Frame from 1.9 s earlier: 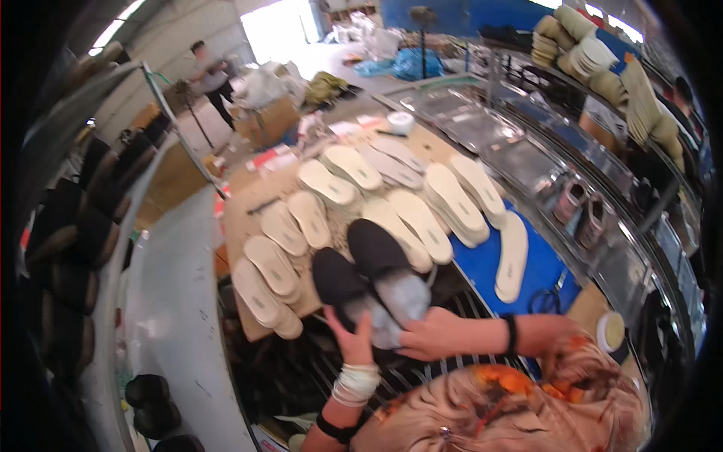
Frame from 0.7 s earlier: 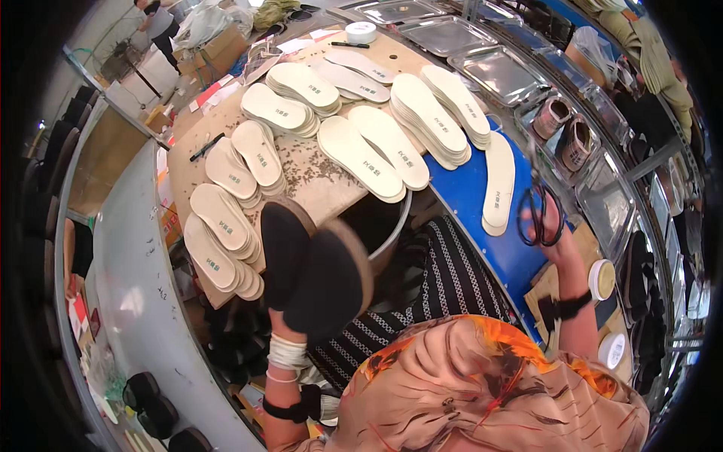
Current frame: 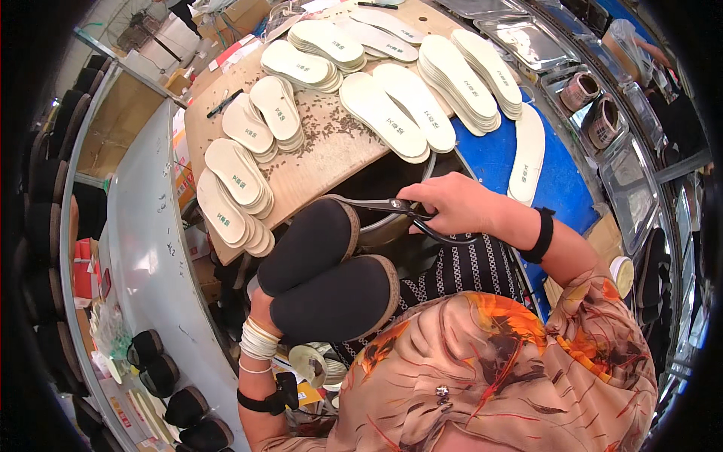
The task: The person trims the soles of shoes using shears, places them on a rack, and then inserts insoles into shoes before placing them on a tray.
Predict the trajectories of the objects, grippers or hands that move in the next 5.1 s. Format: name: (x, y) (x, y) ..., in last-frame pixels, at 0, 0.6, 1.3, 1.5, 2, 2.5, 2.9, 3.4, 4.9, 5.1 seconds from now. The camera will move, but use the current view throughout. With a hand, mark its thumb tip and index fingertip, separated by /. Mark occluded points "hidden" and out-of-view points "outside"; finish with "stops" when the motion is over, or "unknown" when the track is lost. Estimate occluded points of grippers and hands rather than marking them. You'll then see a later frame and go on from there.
pair of black slip-on shoes: hidden (318, 246) (294, 244) (300, 232) (333, 187) (330, 188) (330, 188) (330, 188) (330, 188) (332, 181)
black-handled shears: (409, 211) (439, 228) (573, 209) (566, 218) (571, 213) stops
cream insole: (459, 78) (459, 78) (459, 78) (459, 78) (459, 78) (459, 78) (466, 71) (450, 76) (308, 289) (334, 247)
cream insole: (488, 67) (488, 67) (488, 67) (488, 67) (488, 67) (488, 67) (501, 57) (487, 63) (421, 212) (377, 221)
right hand: (420, 236)/(405, 200) (442, 253)/(435, 221) (566, 199)/(569, 198) (563, 210)/(574, 207) (375, 216)/(379, 174) (441, 152)/(429, 125) (508, 111)/(500, 87) (515, 104)/(512, 97) (408, 214)/(409, 222) (380, 224)/(383, 223)

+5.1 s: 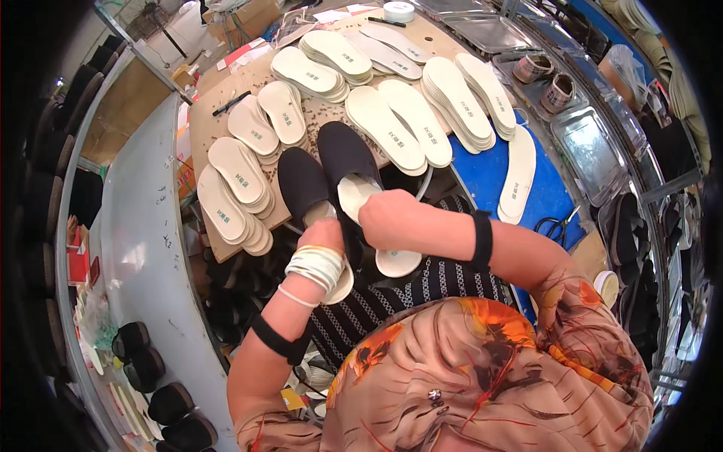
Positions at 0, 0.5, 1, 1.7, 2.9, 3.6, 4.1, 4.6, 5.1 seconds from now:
pair of black slip-on shoes: (333, 186) (328, 184) (341, 178) (331, 184) hidden hidden (114, 189) stops
pair of plaid shoes: (546, 80) (546, 80) (546, 80) (546, 80) (546, 80) (509, 46) (401, 110) (339, 199) (348, 191)
cream insole: (330, 251) (323, 239) (334, 227) hidden hidden hidden hidden hidden hidden
cream insole: (376, 226) (363, 210) (373, 209) (370, 211) hidden hidden hidden hidden hidden
left hand: (332, 234)/(331, 236) (324, 216)/(319, 218) (325, 226)/(316, 219) (353, 199)/(328, 208) (334, 221)/(341, 211) (385, 242)/(386, 234) (335, 148)/(319, 138) (292, 219)/(289, 222) (342, 200)/(334, 210)
right hand: (378, 230)/(381, 229) (351, 191)/(354, 194) (353, 192)/(355, 194) (372, 192)/(382, 184) (533, 52)/(529, 50) (502, 37)/(505, 46) (403, 185)/(427, 182) (481, 195)/(488, 182) (558, 225)/(559, 221)

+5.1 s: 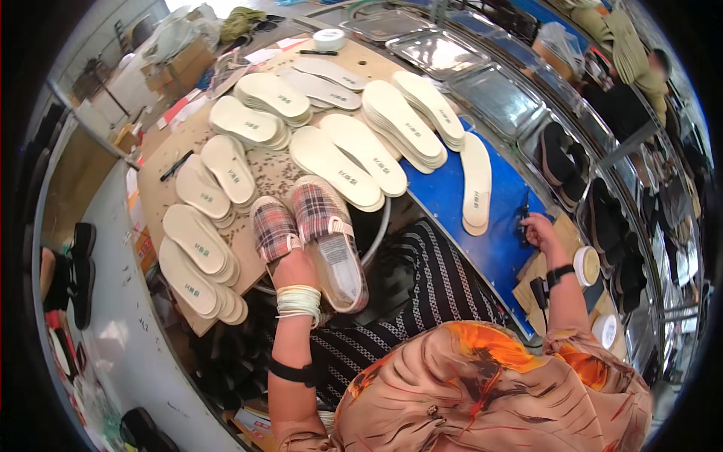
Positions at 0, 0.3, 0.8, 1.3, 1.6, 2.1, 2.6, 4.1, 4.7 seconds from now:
black-handled shears: (525, 220) (481, 212) (359, 256) (370, 261) (367, 276) (361, 292) (350, 300) (390, 280) (431, 245)
pair of plaid shoes: (311, 241) (280, 264) (284, 326) (278, 299) (239, 313) (257, 312) (276, 301) (301, 263) (293, 270)
left hand: (307, 252)/(302, 263) (261, 284)/(262, 270) (274, 352)/(269, 330) (262, 319)/(261, 306) (227, 306)/(239, 293) (262, 287)/(275, 275) (255, 303)/(268, 291) (329, 274)/(323, 276) (354, 329)/(318, 306)
right hand: (525, 220)/(525, 216) (472, 207)/(459, 198) (368, 280)/(346, 243) (386, 284)/(370, 254) (382, 299)/(365, 267) (375, 308)/(358, 282) (370, 305)/(348, 291) (396, 294)/(388, 271) (414, 235)/(406, 245)

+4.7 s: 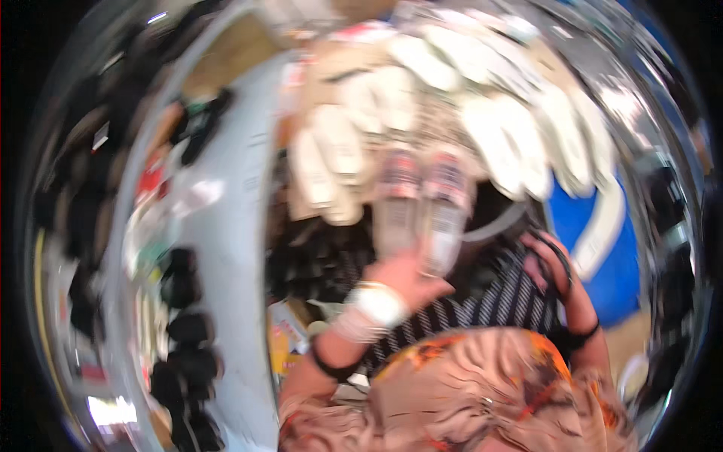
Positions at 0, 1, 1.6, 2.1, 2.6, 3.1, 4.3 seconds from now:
black-handled shears: (544, 258) (512, 243) (382, 306) (488, 197) (646, 141) (694, 130) (518, 232)
pair of plaid shoes: (420, 209) outside hidden hidden hidden hidden hidden
pair of black slip-on shoes: (664, 232) (664, 232) (664, 232) (664, 232) (664, 232) (664, 232) (420, 226)
left hand: (439, 288)/(422, 251) outside unknown
right hand: (536, 240)/(524, 246) (517, 198)/(471, 222) (374, 289)/(370, 306) (469, 227)/(460, 181) (647, 159)/(655, 139) unknown

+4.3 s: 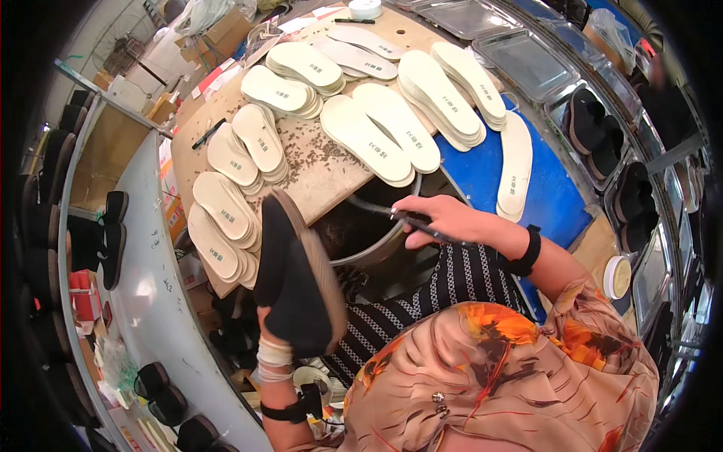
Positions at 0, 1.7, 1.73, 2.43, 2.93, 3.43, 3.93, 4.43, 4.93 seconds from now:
black-handled shears: (412, 221) (560, 222) (556, 223) (559, 211) stops
pair of black slip-on shoes: (298, 277) (294, 262) (293, 264) (326, 222) stops
cream insole: (275, 89) (275, 89) (275, 89) (275, 89) (275, 89) (273, 86) (269, 88) (261, 243) (274, 253)
cream insole: (305, 64) (305, 64) (305, 64) (305, 64) (305, 64) (299, 63) (301, 62) (320, 214) (335, 212)
left hand: (276, 288)/(285, 265) (318, 305)/(319, 296) (318, 306)/(320, 297) (304, 346)/(306, 320) (233, 114)/(223, 112) (309, 109)/(292, 99) (289, 100)/(284, 101) (287, 309)/(276, 282) (289, 245)/(264, 236)
right hand: (407, 245)/(397, 212) (562, 208)/(574, 199) (558, 211)/(570, 202) (409, 215)/(398, 194) (329, 90)/(320, 78) (329, 91)/(328, 85) (327, 72)/(323, 71) (397, 253)/(376, 240) (358, 243)/(358, 210)

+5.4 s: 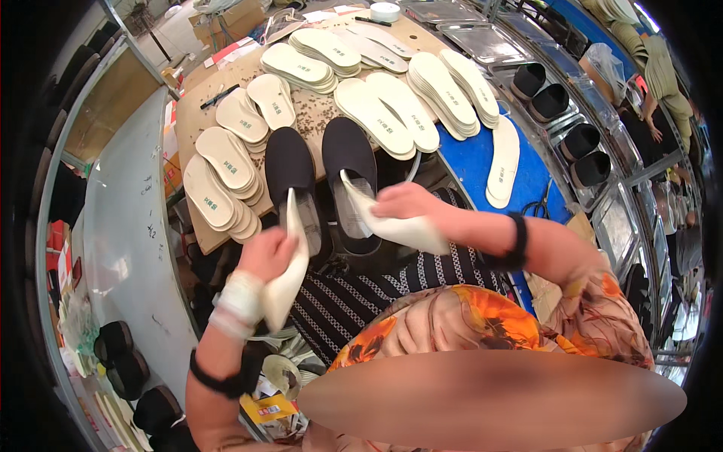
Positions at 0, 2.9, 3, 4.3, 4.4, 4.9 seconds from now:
black-handled shears: (539, 205) hidden hidden (538, 216) (542, 214) (421, 174)
pair of black slip-on shoes: (540, 92) (481, 32) (472, 35) (330, 169) (330, 169) (323, 246)
left hand: (299, 244)/(293, 257) (344, 202)/(333, 188) (340, 190)/(329, 173) (338, 175)/(327, 182) (339, 183)/(330, 191) (293, 271)/(285, 243)
right hand: (386, 225)/(387, 225) (483, 84)/(492, 86) (465, 104)/(478, 103) (541, 219)/(551, 209) (540, 214)/(544, 206) (426, 207)/(412, 168)

